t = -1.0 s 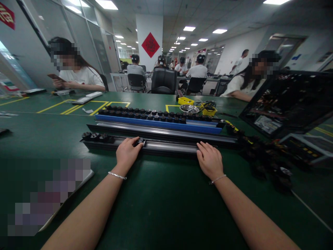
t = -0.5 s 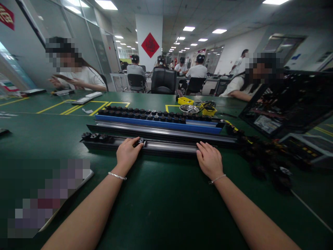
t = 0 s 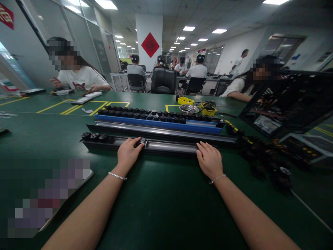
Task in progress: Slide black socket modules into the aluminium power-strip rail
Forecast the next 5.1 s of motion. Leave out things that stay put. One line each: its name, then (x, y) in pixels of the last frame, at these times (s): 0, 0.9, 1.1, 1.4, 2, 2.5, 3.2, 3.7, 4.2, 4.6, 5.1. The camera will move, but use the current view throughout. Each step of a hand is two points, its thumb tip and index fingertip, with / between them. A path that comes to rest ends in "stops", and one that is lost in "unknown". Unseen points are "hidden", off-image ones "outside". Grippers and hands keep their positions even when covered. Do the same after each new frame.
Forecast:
black socket module: (143, 142) (144, 142) (145, 142) (146, 142) (149, 143) (150, 143) (152, 143) (153, 144) (154, 143) (155, 143) (156, 144)
left hand: (143, 143)/(140, 138) (145, 145)/(141, 141) (145, 145)/(142, 141) (145, 145)/(142, 143) (147, 146)/(145, 144) (148, 147)/(146, 144) (149, 148)/(147, 145) (150, 148)/(149, 145) (150, 150)/(149, 145) (150, 150)/(150, 145) (151, 152)/(152, 146)

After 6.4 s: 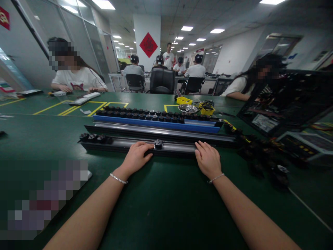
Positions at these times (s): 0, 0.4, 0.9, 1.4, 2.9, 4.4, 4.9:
black socket module: (158, 144) (159, 145) (159, 145) (160, 144) (164, 145) (170, 145) (170, 145)

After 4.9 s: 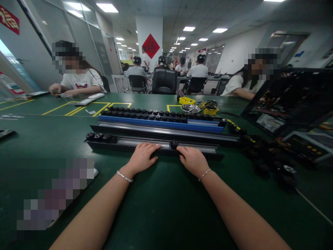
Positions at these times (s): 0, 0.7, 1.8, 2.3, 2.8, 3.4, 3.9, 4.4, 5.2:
black socket module: (174, 144) (175, 145) (178, 146) (182, 146) (183, 146) (185, 145) (187, 146) (190, 145) (192, 146)
right hand: (181, 155)/(177, 150) (182, 156)/(178, 150) (185, 158)/(181, 150) (189, 157)/(185, 151) (191, 157)/(186, 151) (193, 156)/(189, 151) (193, 155)/(191, 152) (190, 148)/(192, 142) (187, 147)/(189, 144)

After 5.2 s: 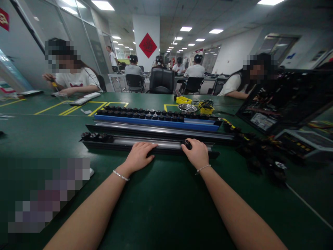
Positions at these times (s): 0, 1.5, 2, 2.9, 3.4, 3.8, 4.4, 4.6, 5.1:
black socket module: (188, 144) (190, 144) (191, 144) (194, 144) stops
right hand: (183, 145)/(185, 142) (187, 145)/(187, 143) (187, 145)/(187, 143) (190, 146)/(190, 145) (190, 146)/(191, 145) stops

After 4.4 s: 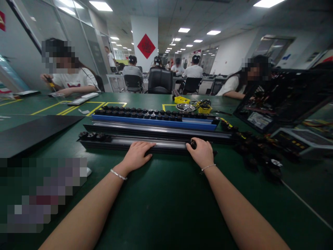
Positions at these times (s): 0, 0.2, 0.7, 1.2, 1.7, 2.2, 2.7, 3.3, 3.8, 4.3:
black socket module: (194, 144) (193, 144) (194, 144) (195, 143) (196, 144) (197, 144) (198, 144) (200, 144) stops
right hand: (188, 144)/(190, 142) (188, 144)/(190, 143) (190, 144)/(191, 143) (191, 143)/(192, 143) (192, 144)/(193, 142) (193, 144)/(195, 140) (195, 144)/(197, 140) (195, 144)/(199, 140) (197, 145)/(200, 141) (198, 145)/(200, 141)

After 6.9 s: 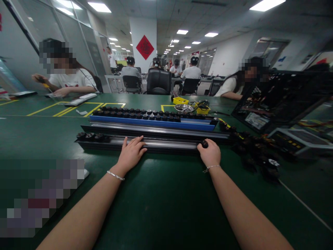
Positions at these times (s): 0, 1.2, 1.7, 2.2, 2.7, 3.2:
black socket module: (204, 144) (208, 144) (209, 145) (209, 145) (211, 145) (213, 145)
right hand: (201, 144)/(203, 141) (203, 144)/(207, 141) (204, 144)/(209, 141) (205, 145)/(210, 141) (206, 145)/(211, 141) (208, 145)/(212, 141)

